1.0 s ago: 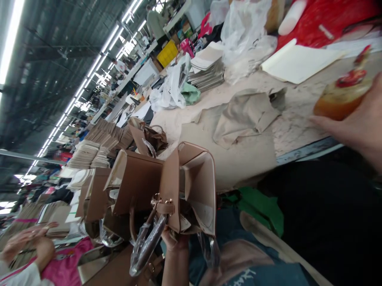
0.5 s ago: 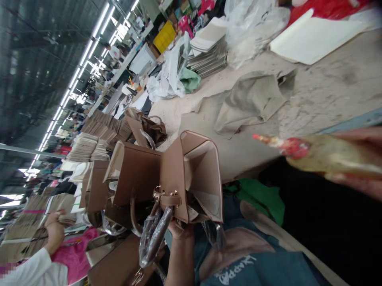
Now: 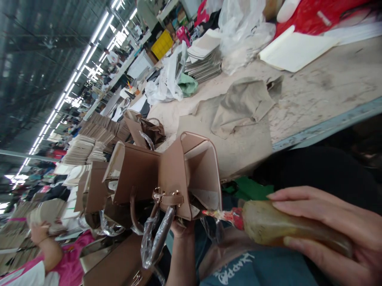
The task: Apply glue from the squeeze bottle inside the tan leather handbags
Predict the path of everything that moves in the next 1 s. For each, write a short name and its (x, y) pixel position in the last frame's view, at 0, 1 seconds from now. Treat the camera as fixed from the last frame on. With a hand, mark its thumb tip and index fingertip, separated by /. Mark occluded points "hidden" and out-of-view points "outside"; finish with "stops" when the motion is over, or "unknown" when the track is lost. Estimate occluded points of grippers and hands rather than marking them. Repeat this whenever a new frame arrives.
amber glue squeeze bottle with red nozzle: (281, 225) (267, 224)
right hand: (290, 233)/(279, 211) (272, 225)/(262, 215)

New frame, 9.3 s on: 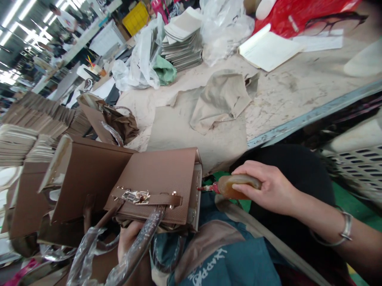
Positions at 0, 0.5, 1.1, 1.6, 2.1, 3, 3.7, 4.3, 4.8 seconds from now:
amber glue squeeze bottle with red nozzle: (235, 187) (232, 201) (218, 167) (222, 168) (219, 170) (224, 162) (227, 155) (226, 157) (227, 165)
tan leather handbag with plastic-wrapped handles: hidden hidden (154, 170) (175, 137) (175, 139) (178, 136) stops
right hand: (237, 181)/(233, 180) (233, 192)/(230, 191) (220, 165)/(218, 165) (225, 168)/(222, 165) (231, 173)/(222, 173) (236, 169)/(225, 166) (235, 161)/(230, 156) (236, 162)/(230, 157) (237, 166)/(232, 160)

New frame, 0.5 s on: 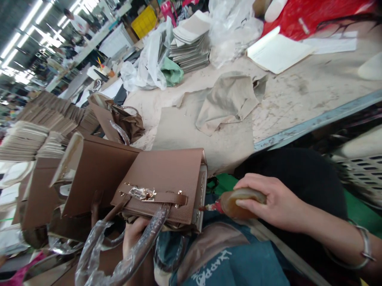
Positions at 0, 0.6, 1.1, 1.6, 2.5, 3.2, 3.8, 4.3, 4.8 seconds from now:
amber glue squeeze bottle with red nozzle: (239, 203) (225, 168) (228, 170) (226, 171) (230, 163) (234, 156) (232, 159) (233, 167) (224, 174)
tan leather handbag with plastic-wrapped handles: hidden (162, 169) (182, 137) (182, 139) (185, 137) stops
right hand: (240, 194)/(237, 193) (227, 167)/(224, 166) (232, 170)/(228, 166) (238, 175)/(229, 174) (243, 171)/(233, 167) (242, 163)/(237, 158) (243, 164)/(237, 159) (244, 168)/(239, 162) (238, 178)/(229, 175)

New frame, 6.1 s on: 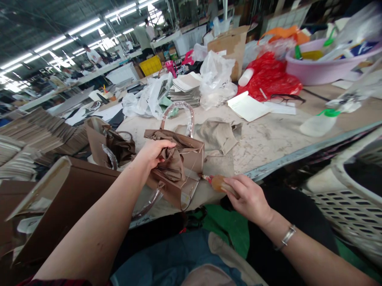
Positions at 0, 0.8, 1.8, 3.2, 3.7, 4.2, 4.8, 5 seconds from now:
amber glue squeeze bottle with red nozzle: (219, 184) (224, 188) (227, 169) (234, 158) (233, 158) (236, 161) (230, 166) (226, 174)
right hand: (227, 188)/(224, 183) (227, 185)/(228, 182) (238, 180)/(228, 175) (246, 166)/(242, 158) (244, 166)/(239, 161) (245, 169)/(237, 166) (239, 171)/(232, 168) (234, 177)/(227, 176)

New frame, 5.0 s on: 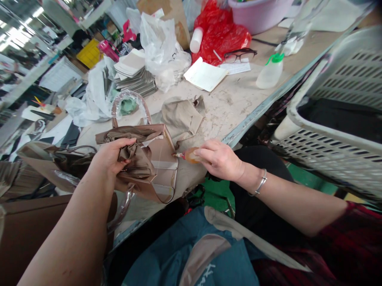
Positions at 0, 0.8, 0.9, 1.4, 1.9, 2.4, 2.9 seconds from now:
amber glue squeeze bottle with red nozzle: (193, 156) (192, 166) (193, 166) (195, 167) (193, 169) (227, 125) (224, 104)
tan leather handbag with plastic-wrapped handles: (145, 161) (144, 165) (144, 164) (143, 165) (144, 165) (133, 177) (114, 169)
left hand: (137, 143)/(133, 140) (136, 144)/(132, 142) (136, 144)/(131, 142) (135, 144)/(131, 143) (135, 144)/(131, 144) (114, 156)/(117, 156) (126, 194)/(131, 184)
right hand: (201, 156)/(195, 157) (198, 163)/(195, 162) (198, 164)/(195, 162) (199, 165)/(197, 162) (198, 168)/(195, 165) (231, 121)/(223, 120) (217, 119)/(218, 113)

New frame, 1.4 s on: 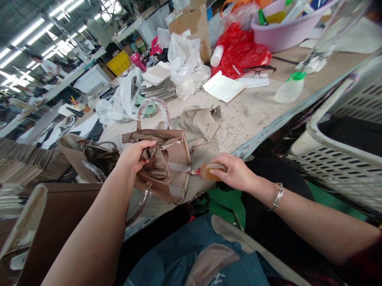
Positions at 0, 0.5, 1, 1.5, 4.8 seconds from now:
amber glue squeeze bottle with red nozzle: (211, 172) (209, 173) (246, 134) (244, 115) (239, 120)
tan leather handbag with plastic-wrapped handles: (162, 164) (163, 165) (154, 174) (137, 165) (152, 181)
left hand: (158, 144)/(153, 143) (157, 144)/(153, 144) (142, 153)/(142, 153) (145, 189)/(149, 180) (170, 192)/(170, 188)
right hand: (214, 170)/(212, 168) (213, 173)/(210, 170) (250, 131)/(241, 130) (235, 129)/(236, 123) (179, 185)/(171, 181)

